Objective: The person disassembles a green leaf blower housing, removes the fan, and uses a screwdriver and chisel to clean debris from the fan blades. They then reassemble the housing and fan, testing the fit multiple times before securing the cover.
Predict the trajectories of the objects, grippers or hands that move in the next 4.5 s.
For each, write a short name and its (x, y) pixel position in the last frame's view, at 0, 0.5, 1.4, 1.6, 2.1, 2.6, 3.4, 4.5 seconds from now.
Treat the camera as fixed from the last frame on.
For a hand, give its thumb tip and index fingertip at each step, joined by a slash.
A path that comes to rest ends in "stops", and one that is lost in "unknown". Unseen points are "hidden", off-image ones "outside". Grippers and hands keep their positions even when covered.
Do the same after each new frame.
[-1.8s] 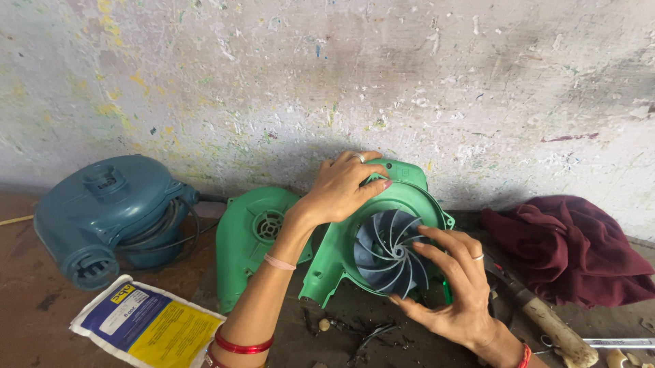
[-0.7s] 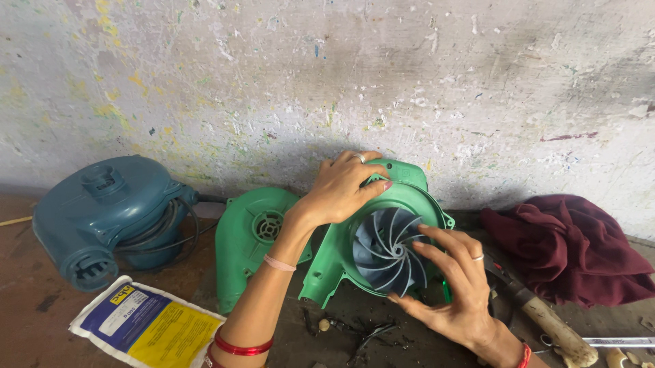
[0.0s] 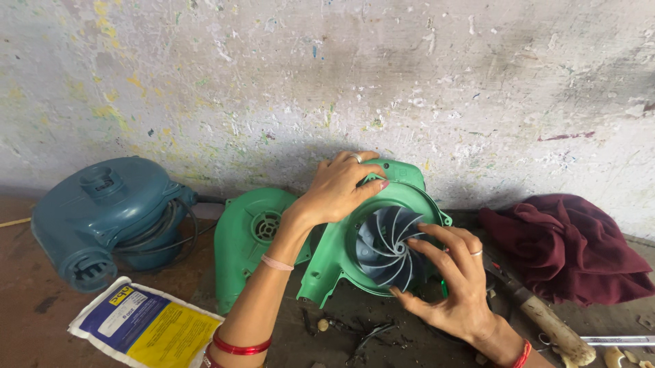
left hand: (382, 187)/(381, 179) (382, 186)/(381, 180) (392, 233)/(382, 179) (390, 233)/(384, 182) (389, 230)/(384, 182) (387, 230)/(386, 185) (388, 187)/(380, 176) (380, 185)/(374, 176)
right hand: (396, 284)/(414, 240) (393, 285)/(410, 237) (396, 284)/(404, 240) (394, 283)/(412, 233) (396, 284)/(407, 228) (395, 287)/(405, 230) (394, 302)/(419, 236) (451, 270)/(458, 253)

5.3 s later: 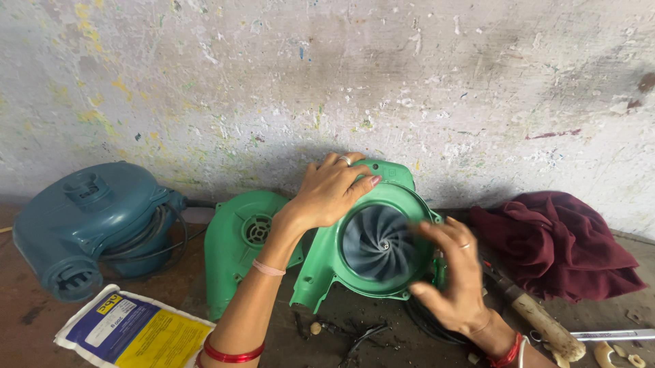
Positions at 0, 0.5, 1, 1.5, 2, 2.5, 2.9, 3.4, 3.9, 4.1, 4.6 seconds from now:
dark blue fan impeller: (380, 242) (381, 242) (383, 246) (383, 245) (392, 248) (400, 255) (400, 256) (401, 257) (398, 255) (398, 256) (387, 244)
green blower housing body: (369, 233) (371, 233) (372, 236) (373, 235) (380, 237) (389, 241) (388, 242) (390, 242) (388, 241) (388, 242) (377, 234)
left hand: (374, 184)/(368, 175) (375, 184)/(369, 173) (378, 189)/(373, 180) (378, 186)/(373, 179) (393, 187)/(378, 177) (410, 194)/(393, 183) (408, 193)/(391, 183) (412, 194)/(394, 184) (410, 194)/(396, 187) (410, 194)/(396, 186) (385, 186)/(375, 178)
right hand: (416, 289)/(432, 234) (414, 281)/(435, 229) (423, 279)/(443, 248) (423, 277)/(442, 247) (380, 291)/(419, 213) (384, 288)/(415, 212) (379, 293)/(419, 210) (383, 286)/(420, 210) (382, 285)/(407, 218) (382, 289)/(409, 222) (454, 235)/(455, 232)

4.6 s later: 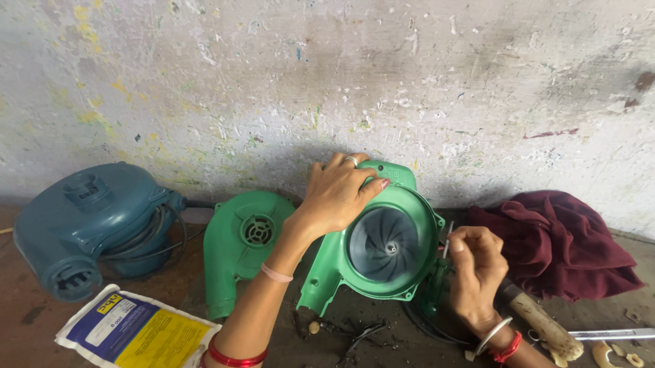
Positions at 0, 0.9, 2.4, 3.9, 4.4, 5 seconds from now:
left hand: (383, 186)/(373, 179) (371, 183)/(364, 177) stops
right hand: (453, 235)/(453, 232) (441, 251)/(445, 239) (411, 267)/(426, 225) (413, 273)/(427, 236) (420, 273)/(434, 238) (432, 259)/(434, 243)

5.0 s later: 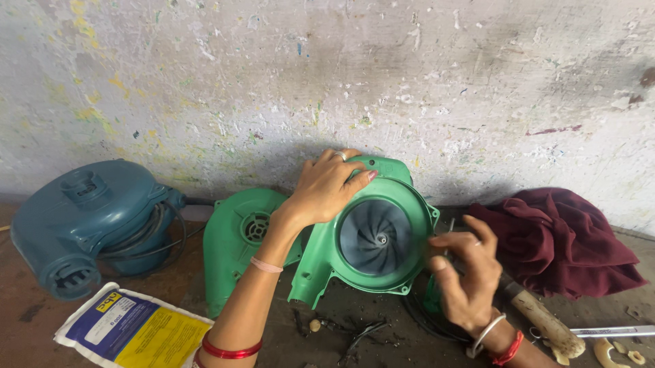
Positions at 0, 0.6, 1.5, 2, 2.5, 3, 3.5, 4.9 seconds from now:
left hand: (371, 178)/(364, 171) (371, 178)/(365, 171) (384, 204)/(365, 173) (384, 204)/(365, 173) (383, 201)/(363, 175) (383, 188)/(366, 176) (382, 197)/(365, 174) (378, 193)/(364, 175)
right hand: (433, 258)/(435, 243) (432, 257)/(435, 245) (418, 264)/(423, 247) (413, 269)/(429, 230) (415, 272)/(429, 247) (422, 267)/(428, 259) (416, 274)/(426, 245) (417, 268)/(428, 245)

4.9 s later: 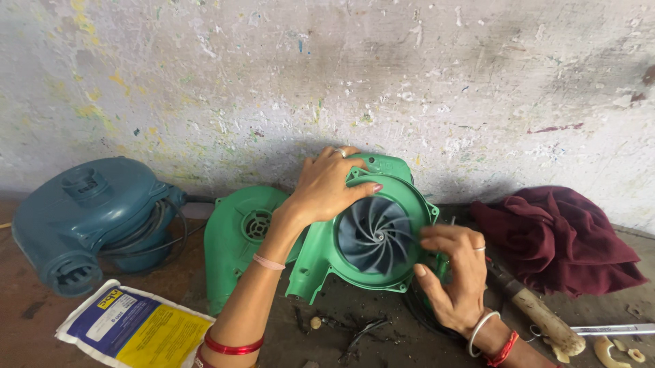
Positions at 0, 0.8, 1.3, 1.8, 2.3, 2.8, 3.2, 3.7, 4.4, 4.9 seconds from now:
dark blue fan impeller: (375, 235) (372, 235) (369, 244) (385, 225) (380, 225) (374, 227) stops
left hand: (378, 191)/(364, 172) (374, 180)/(366, 172) (299, 185)/(296, 179) (366, 191)/(351, 157) (361, 169)/(350, 157) (357, 170)/(347, 150) stops
right hand: (418, 266)/(428, 243) (379, 292)/(399, 230) (386, 283)/(392, 238) (412, 249)/(430, 208) (419, 252)/(431, 211) (412, 253)/(435, 210) (394, 266)/(410, 217) (404, 267)/(412, 236) (404, 266)/(403, 237) (404, 269)/(403, 239)

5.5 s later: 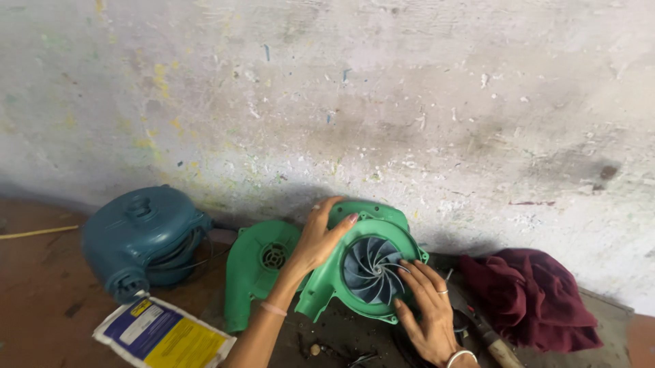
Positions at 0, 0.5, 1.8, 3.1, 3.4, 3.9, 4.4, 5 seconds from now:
green blower cover with grille: (264, 263) (264, 263) (264, 263) (264, 263) (264, 263) (264, 263) (268, 262) (244, 229)
left hand: (356, 218)/(341, 198) (328, 259)/(318, 234) (323, 261)/(317, 237) (321, 262)/(320, 240) (320, 259)/(318, 240) (268, 246)/(249, 232) (265, 262)/(236, 235) (235, 241)/(207, 234)
right hand: (398, 301)/(402, 269) (398, 301)/(407, 267) (412, 308)/(415, 298) (403, 304)/(414, 286) (398, 301)/(416, 269) (400, 293)/(415, 259) stops

